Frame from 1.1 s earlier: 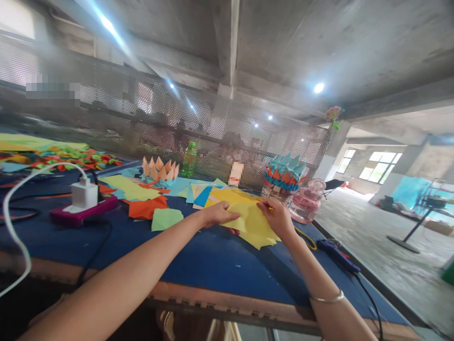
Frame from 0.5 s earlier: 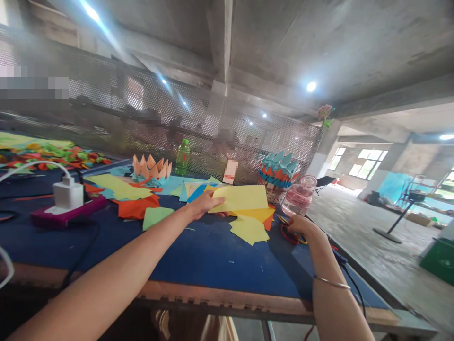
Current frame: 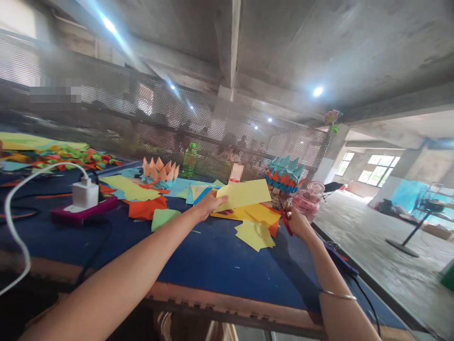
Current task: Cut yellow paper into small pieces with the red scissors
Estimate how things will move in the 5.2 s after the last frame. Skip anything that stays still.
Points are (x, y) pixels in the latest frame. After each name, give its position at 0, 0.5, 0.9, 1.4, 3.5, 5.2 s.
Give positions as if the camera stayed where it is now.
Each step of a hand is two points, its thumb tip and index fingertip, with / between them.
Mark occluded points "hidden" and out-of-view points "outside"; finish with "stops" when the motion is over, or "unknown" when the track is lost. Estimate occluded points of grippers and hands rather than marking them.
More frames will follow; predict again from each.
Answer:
pale yellow paper sheet: (243, 194) (227, 181) (236, 183) (245, 189) (241, 192) (241, 198)
red-handled scissors: (285, 218) (264, 220) (257, 221) stops
left hand: (233, 199)/(234, 198) (222, 185)/(224, 186) (229, 188)/(232, 189) (239, 193)/(240, 194) (239, 194)/(241, 195) (244, 199)/(243, 198)
right hand: (281, 220)/(284, 215) (254, 214)/(258, 215) (249, 214)/(250, 221) (250, 213)/(251, 220) (246, 215)/(252, 222) (246, 212)/(251, 221)

